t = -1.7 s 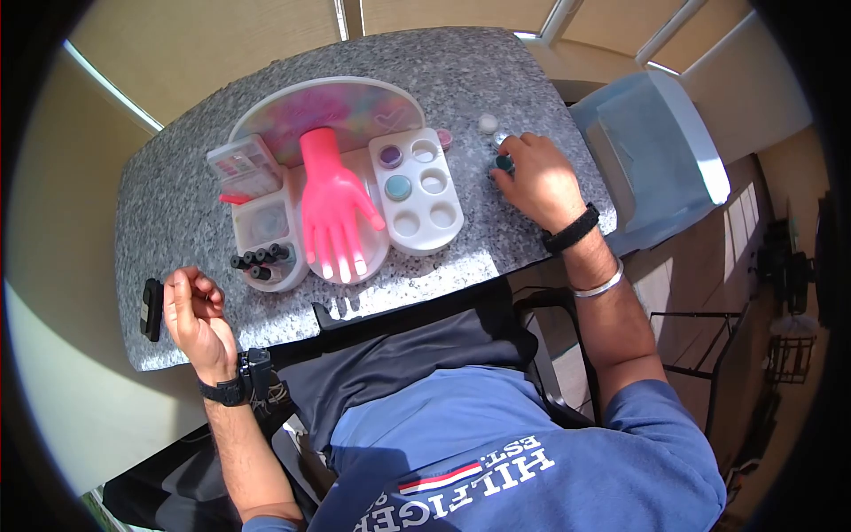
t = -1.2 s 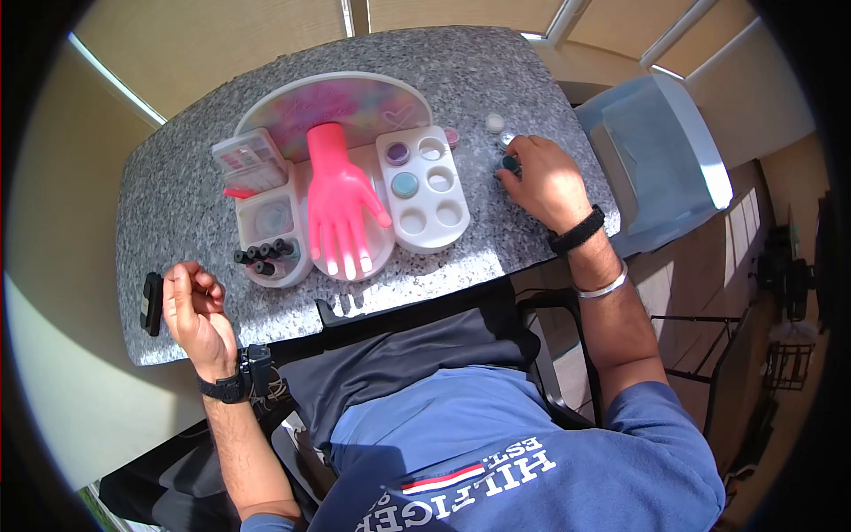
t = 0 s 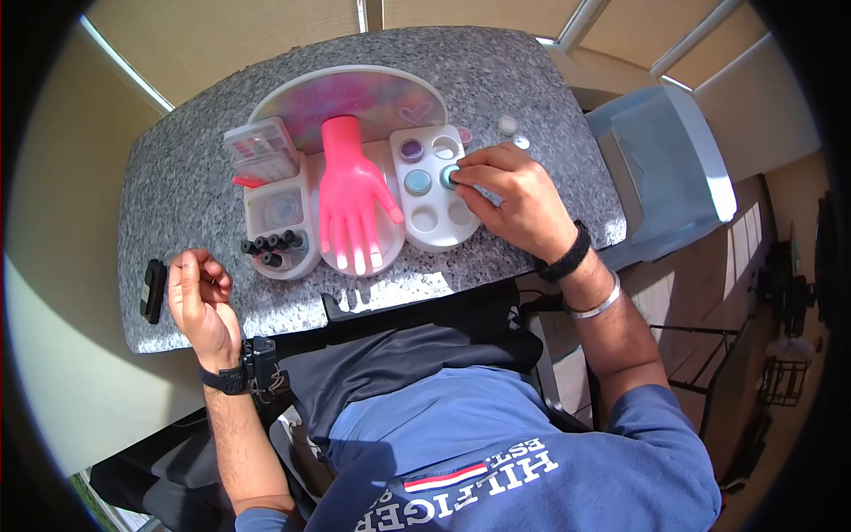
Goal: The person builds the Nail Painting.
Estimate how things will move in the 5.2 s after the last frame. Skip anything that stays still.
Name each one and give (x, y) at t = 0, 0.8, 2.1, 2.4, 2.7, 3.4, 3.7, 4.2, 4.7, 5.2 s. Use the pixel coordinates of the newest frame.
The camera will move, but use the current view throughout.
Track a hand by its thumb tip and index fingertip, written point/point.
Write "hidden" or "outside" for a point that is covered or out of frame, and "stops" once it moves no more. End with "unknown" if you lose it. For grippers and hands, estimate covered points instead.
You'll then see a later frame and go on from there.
pink glitter pot: (464, 134) (464, 134) (443, 146) stops
silver glitter pot: (521, 142) hidden hidden hidden hidden (527, 138) (425, 214) stops
right hand: (468, 191)/(458, 175) (510, 154)/(489, 125) (451, 159)/(446, 144) (478, 162)/(443, 147) (487, 160)/(454, 140) (514, 148)/(518, 127) (430, 232)/(422, 213) (430, 235)/(430, 221) (457, 198)/(464, 185) (521, 149)/(513, 109)

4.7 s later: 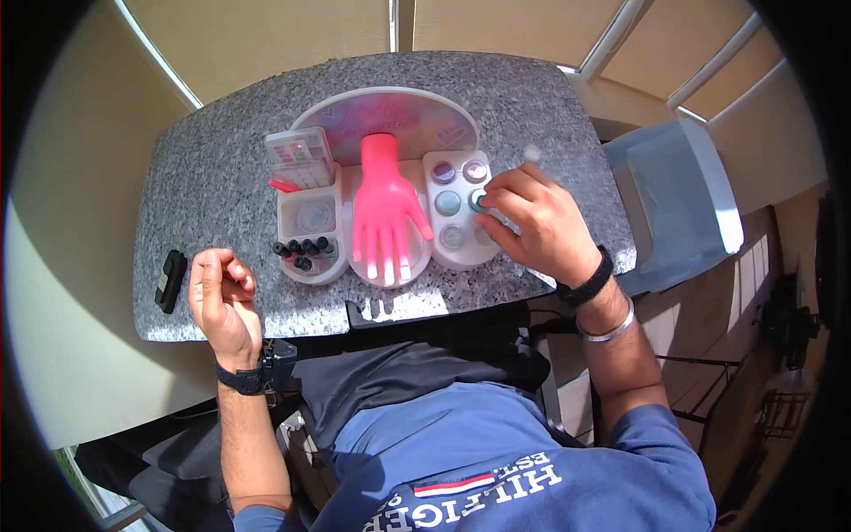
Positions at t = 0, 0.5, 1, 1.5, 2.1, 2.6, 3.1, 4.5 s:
white glitter pot: (532, 154) (532, 154) (526, 172) (502, 210) (484, 235) stops
left hand: (205, 255)/(224, 256) (218, 252)/(237, 255) (224, 253)/(240, 257) (227, 253)/(243, 255) (228, 248)/(243, 252) (235, 243)/(250, 247) (246, 243)/(261, 251) (348, 316)/(334, 334)
right hand: (484, 220)/(492, 208) (543, 177)/(539, 140) (536, 186)/(524, 168) (507, 222)/(520, 205) (490, 252)/(501, 242) (487, 248)/(500, 245) (478, 249)/(501, 247) (530, 256)/(560, 275)

